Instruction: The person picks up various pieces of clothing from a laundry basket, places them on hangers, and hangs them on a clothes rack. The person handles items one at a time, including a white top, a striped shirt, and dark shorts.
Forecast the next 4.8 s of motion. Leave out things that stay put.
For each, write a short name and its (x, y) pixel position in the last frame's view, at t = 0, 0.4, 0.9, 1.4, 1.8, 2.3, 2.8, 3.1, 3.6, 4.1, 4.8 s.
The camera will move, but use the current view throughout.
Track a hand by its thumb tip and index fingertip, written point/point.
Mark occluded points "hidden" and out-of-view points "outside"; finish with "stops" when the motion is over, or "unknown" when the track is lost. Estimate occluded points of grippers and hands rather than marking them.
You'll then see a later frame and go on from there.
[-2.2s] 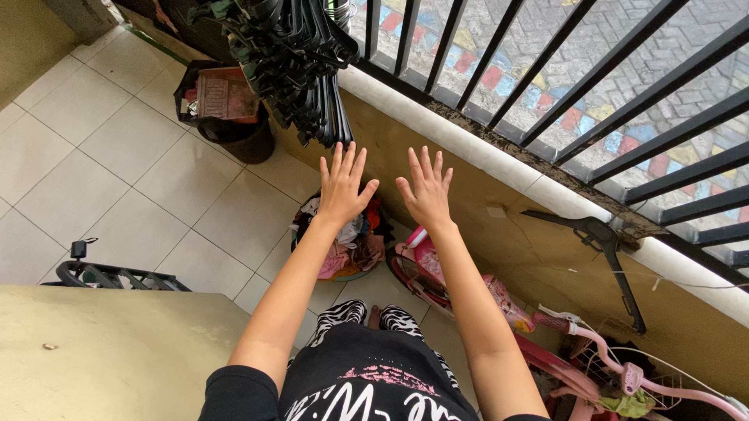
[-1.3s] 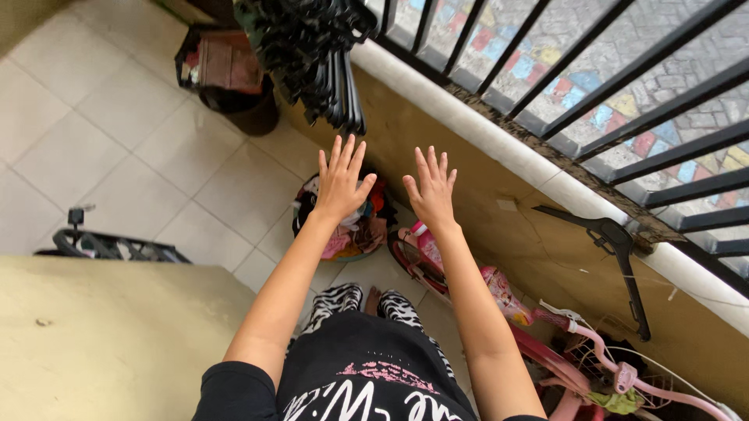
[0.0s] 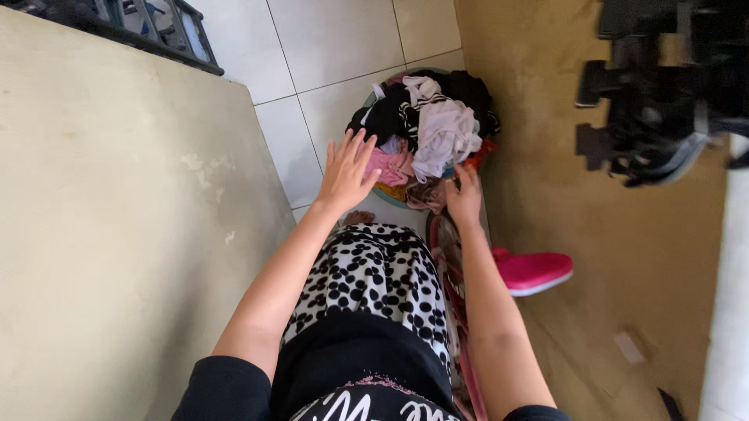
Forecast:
white camisole top: (445, 134) (443, 135) (448, 136) (466, 188) (482, 223) (481, 206) (530, 14) hidden outside outside outside
left hand: (378, 170)/(372, 136) (382, 157)/(379, 126) (387, 169)/(385, 136) (454, 218)/(459, 185) (449, 235)/(462, 223) (461, 243)/(479, 247) unknown
right hand: (450, 181)/(457, 166) (448, 154)/(453, 137) (469, 151)/(473, 148) (513, 212)/(518, 201) (623, 327)/(635, 309) (682, 414)/(682, 380) unknown

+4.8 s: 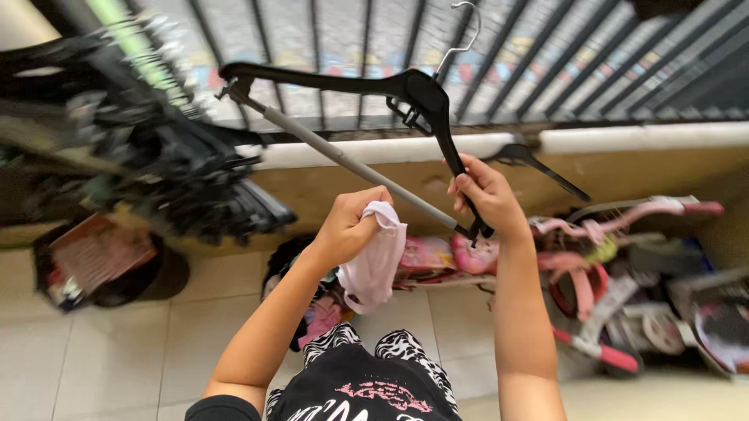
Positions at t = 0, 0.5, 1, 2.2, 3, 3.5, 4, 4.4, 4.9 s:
white camisole top: (373, 257) (514, 253) (661, 265) outside outside outside outside outside outside
black hanger with grey bar: (380, 123) (565, 204) (719, 242) outside outside outside outside stops
left hand: (384, 215)/(381, 218) (540, 217)/(539, 222) (695, 238)/(694, 243) outside outside outside outside outside outside
right hand: (459, 175)/(448, 160) (610, 253)/(607, 238) (733, 315)/(736, 304) outside outside outside outside outside outside

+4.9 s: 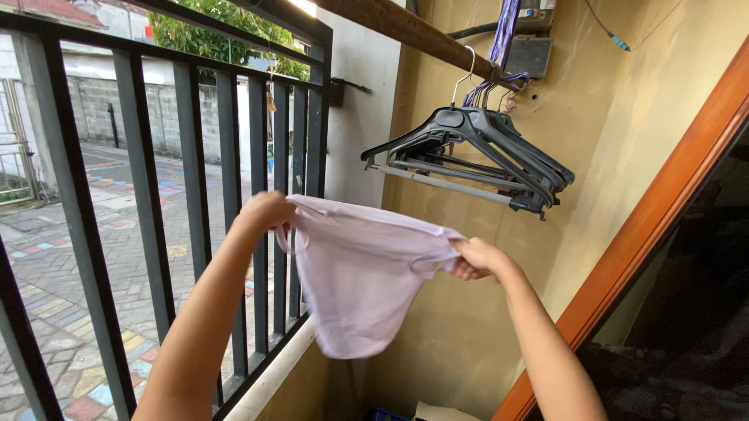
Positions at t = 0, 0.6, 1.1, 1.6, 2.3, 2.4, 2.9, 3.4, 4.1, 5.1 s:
white camisole top: (360, 271) (416, 200) (441, 188) (429, 213) (426, 217) (427, 221) (418, 214) (413, 220) (423, 225) (423, 225)
left hand: (290, 215)/(284, 226) (387, 160)/(394, 146) (429, 179)/(433, 167) (424, 164)/(418, 177) (404, 176)/(405, 179) (403, 178)/(402, 176) (392, 167)/(396, 167) (361, 177)/(370, 176) (370, 219)/(377, 185) (225, 404)/(211, 347)
right hand: (450, 239)/(453, 262) (497, 145)/(476, 144) (485, 134)/(464, 135) (447, 159)/(462, 168) (447, 153)/(459, 167) (444, 161)/(460, 171) (456, 162)/(458, 168) (478, 178)/(471, 175) (455, 207)/(460, 181) (295, 376)/(305, 330)

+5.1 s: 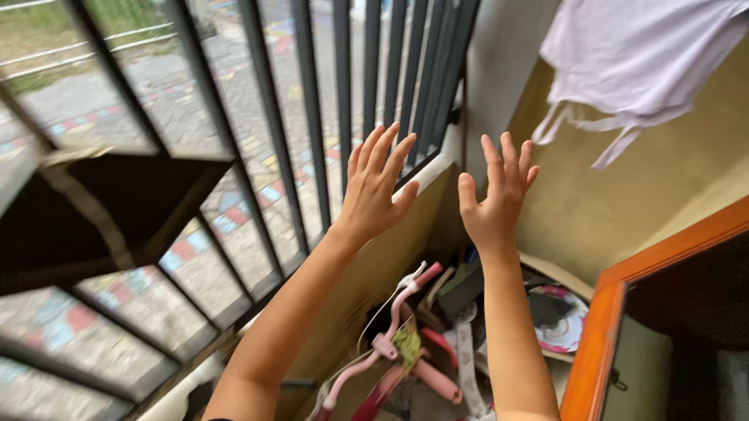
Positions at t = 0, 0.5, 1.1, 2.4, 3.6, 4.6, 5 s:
left hand: (414, 183)/(411, 136) (339, 284)/(314, 237) outside outside outside outside outside
right hand: (466, 176)/(483, 139) (356, 266)/(364, 226) outside/(222, 402) outside outside outside outside

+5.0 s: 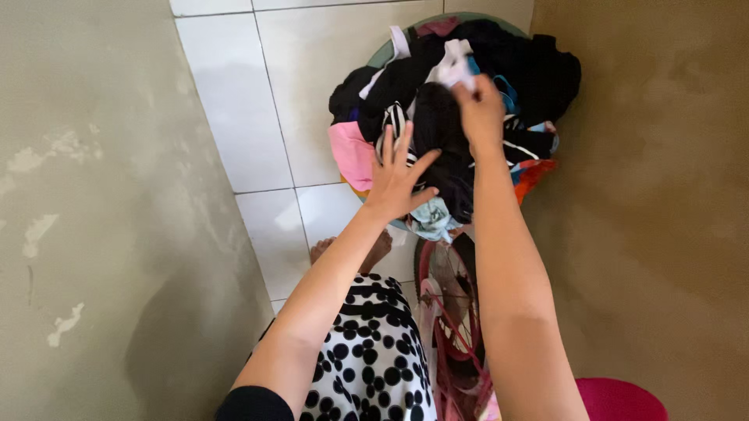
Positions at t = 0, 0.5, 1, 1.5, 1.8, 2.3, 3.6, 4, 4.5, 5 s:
white camisole top: (454, 67) (584, 87) (546, 127) (548, 135) (552, 145) (562, 163) hidden hidden hidden hidden
round teal laundry basket of clothes: (447, 123) (447, 123) (453, 110) (459, 113) (453, 116) (455, 118) (515, 194) (515, 194) (515, 194) hidden
left hand: (435, 192)/(439, 152) (428, 171)/(424, 137) (355, 129)/(351, 128) (352, 126)/(353, 121) (347, 123)/(347, 119) (357, 137)/(333, 124) unknown
right hand: (456, 87)/(464, 91) (682, 130)/(677, 99) (526, 169)/(527, 163) (510, 168)/(507, 166) (502, 166)/(501, 159) (524, 172)/(532, 164) outside unknown

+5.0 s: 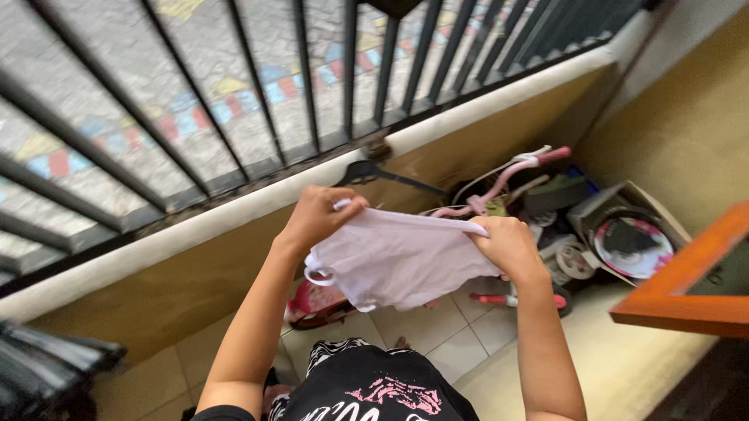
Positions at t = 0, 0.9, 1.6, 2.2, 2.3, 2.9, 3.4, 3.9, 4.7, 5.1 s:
white camisole top: (398, 257) (582, 197) outside outside outside outside outside outside outside outside
left hand: (364, 205)/(359, 199) (552, 130)/(542, 131) outside outside outside outside outside outside outside outside
right hand: (466, 230)/(465, 225) (658, 221)/(652, 222) outside outside outside outside outside outside outside outside

